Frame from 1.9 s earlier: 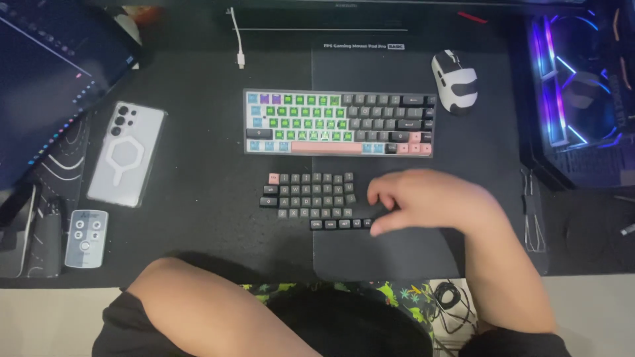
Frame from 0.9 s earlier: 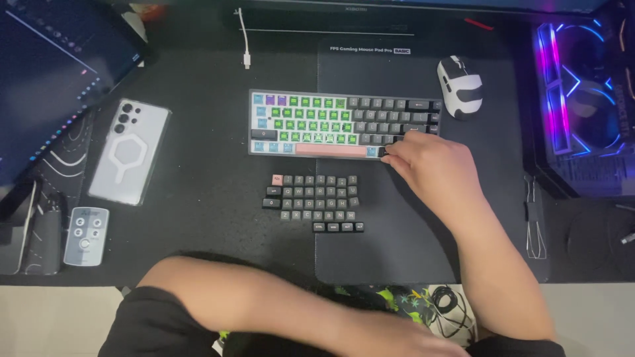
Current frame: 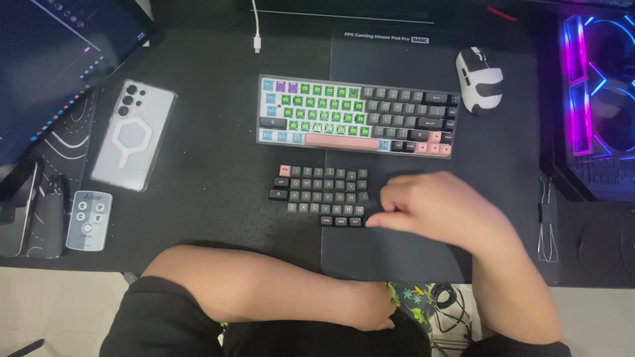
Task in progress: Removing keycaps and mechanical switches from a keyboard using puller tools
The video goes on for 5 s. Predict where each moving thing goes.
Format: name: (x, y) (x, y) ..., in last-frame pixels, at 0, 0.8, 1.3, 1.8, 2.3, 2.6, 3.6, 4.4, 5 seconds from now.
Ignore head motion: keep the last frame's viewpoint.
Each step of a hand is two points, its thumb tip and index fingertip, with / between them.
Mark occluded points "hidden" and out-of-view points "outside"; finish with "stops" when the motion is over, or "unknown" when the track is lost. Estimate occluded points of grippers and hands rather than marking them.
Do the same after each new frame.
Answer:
black Alt keycap: hidden (377, 214) (383, 147) stops
gray J keycap: (363, 197) (363, 197) (363, 197) (363, 197) (363, 197) (364, 197) (361, 120) stops
left hand: (386, 327)/(390, 306) (392, 325)/(387, 300) (390, 325)/(383, 301) (388, 325)/(386, 300) (369, 316)/(391, 319) (362, 311)/(390, 325) (386, 324)/(382, 302) (371, 315)/(388, 322) (355, 311)/(388, 325)
right hand: (374, 218)/(397, 213) (387, 217)/(379, 212) (391, 156)/(390, 144) (391, 152)/(391, 150) (392, 176)/(393, 161) (375, 204)/(371, 199) (369, 126)/(370, 114) (378, 133)/(367, 116) (375, 174)/(371, 166)

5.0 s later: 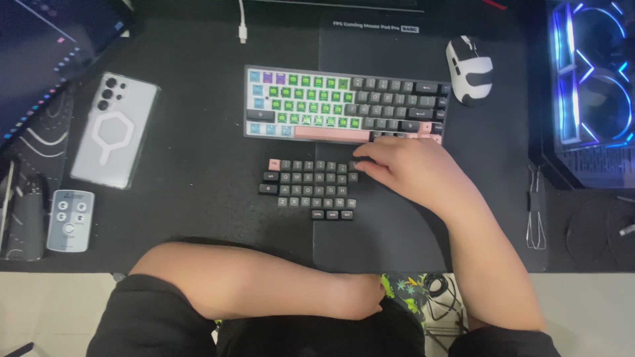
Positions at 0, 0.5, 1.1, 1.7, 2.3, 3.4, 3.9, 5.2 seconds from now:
gray 7 keycap: (353, 166) (353, 163) (345, 83) stops
gray U keycap: (353, 178) (353, 178) (353, 178) (353, 178) (352, 178) (346, 96) stops
gray M keycap: (350, 203) (350, 203) (350, 203) (350, 203) (350, 203) (350, 203) (350, 203) (361, 192)
left hand: (347, 303)/(380, 315) (350, 306)/(374, 314) (348, 306)/(372, 313) (337, 304)/(373, 314) (347, 307)/(372, 310) (346, 307)/(377, 313) (354, 306)/(371, 306) (336, 304)/(367, 311)
right hand: (363, 166)/(359, 157) (363, 165)/(356, 157) (349, 89)/(345, 77) (351, 92)/(345, 74) (357, 184)/(352, 167) (354, 102)/(353, 96) (357, 115)/(352, 93) (368, 199)/(371, 188)

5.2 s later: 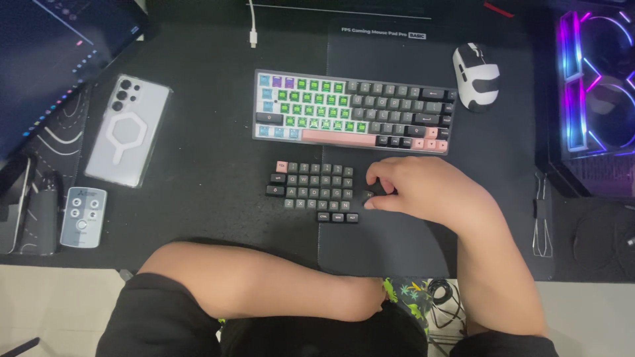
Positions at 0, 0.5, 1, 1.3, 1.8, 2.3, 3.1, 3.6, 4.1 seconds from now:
gray M keycap: (368, 195) (366, 125) (361, 126) stops
black Alt keycap: (351, 217) (351, 217) (351, 217) (351, 217) (351, 217) (355, 217) (349, 130) (265, 134) (262, 134)
left hand: (340, 307)/(372, 315) (353, 308)/(370, 311) (354, 310)/(368, 310) (355, 310)/(367, 309) (357, 310)/(365, 308) (339, 313)/(375, 316) (355, 310)/(376, 314) (341, 312)/(377, 317) (344, 308)/(373, 318)
right hand: (375, 203)/(378, 192) (374, 135)/(371, 128) (369, 137)/(364, 131) (364, 149)/(366, 140) (359, 208)/(377, 200) (366, 222)/(376, 220) (357, 138)/(359, 124) (273, 139)/(277, 135) (273, 138)/(285, 150)

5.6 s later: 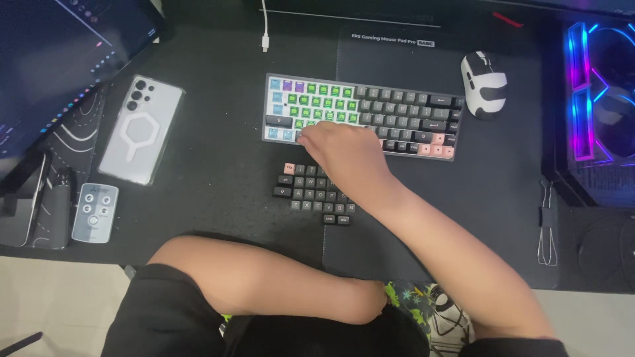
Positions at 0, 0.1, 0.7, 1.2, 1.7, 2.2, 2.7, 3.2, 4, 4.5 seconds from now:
black Win keycap: (343, 220) (343, 220) hidden hidden (297, 130) (288, 137) stops
black Ctrl keycap: (329, 219) (329, 219) (329, 219) (329, 219) (329, 219) (329, 219) (329, 219) hidden hidden (274, 132)
left hand: (364, 313)/(362, 309) (364, 313)/(363, 310) (346, 252)/(345, 251) (342, 248)/(364, 237) (293, 132)/(297, 121) (283, 142)/(284, 136) (286, 144)/(281, 143) (342, 217)/(333, 208) (300, 188)/(298, 176) (274, 143)/(272, 135)
right hand: (306, 140)/(317, 147) (310, 150)/(309, 138) (446, 108)/(443, 113) (419, 121)/(416, 126) (417, 122)/(414, 128) (401, 127)/(400, 131) (397, 133)/(396, 136) (399, 134)/(398, 136) (393, 140)/(393, 145) (384, 149)/(385, 149)

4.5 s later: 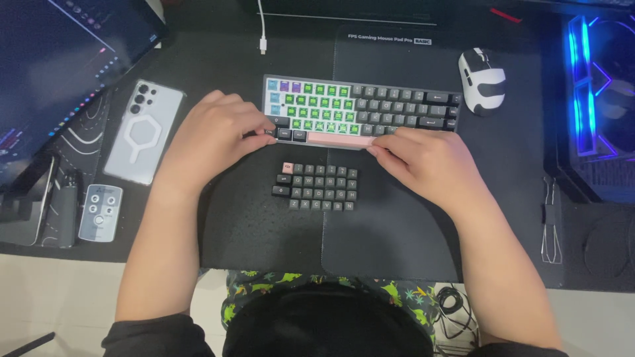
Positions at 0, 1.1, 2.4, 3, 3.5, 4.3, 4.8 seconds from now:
pink Esc keycap: (288, 168) (288, 168) (287, 155) (271, 84) stops
black Tab keycap: (284, 179) (284, 179) (284, 179) (284, 179) (284, 179) (285, 172) (272, 94)
left hand: (269, 142)/(266, 134) (264, 147)/(263, 142) (277, 159)/(284, 155) (271, 88)/(268, 78) (267, 88)/(266, 79) (276, 170)/(282, 163) (265, 103)/(268, 89)
right hand: (376, 146)/(378, 147) (374, 151)/(373, 151) (374, 149)/(374, 150) (374, 155)/(371, 153) (367, 157)/(367, 156) stops

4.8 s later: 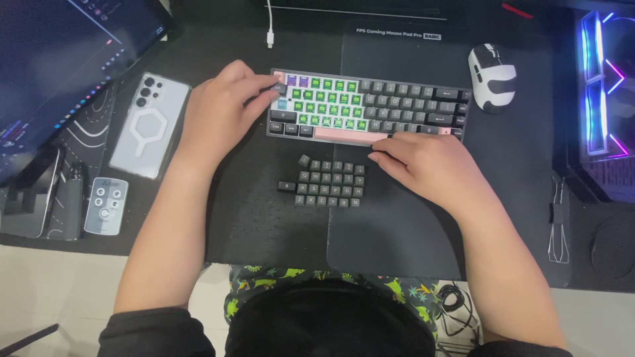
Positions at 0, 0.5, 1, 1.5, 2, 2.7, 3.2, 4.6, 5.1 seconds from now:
gray 1 keycap: (304, 161) (304, 161) (304, 161) (304, 161) (304, 161) (303, 156) (291, 79) stops
left hand: (273, 99)/(276, 85) (277, 98)/(276, 88) (275, 97)/(280, 90) (270, 97)/(276, 86) (267, 109)/(275, 101) (294, 156)/(302, 151) (290, 86)/(287, 75) (277, 116)/(271, 114) (277, 184)/(280, 175)
right hand: (378, 156)/(378, 155) (378, 158)/(378, 154) (379, 159)/(376, 154) (379, 160)/(377, 154) (378, 160)/(376, 154) (379, 158)/(376, 153) (379, 158)/(379, 155) (370, 168)/(365, 163) (372, 168)/(370, 163)

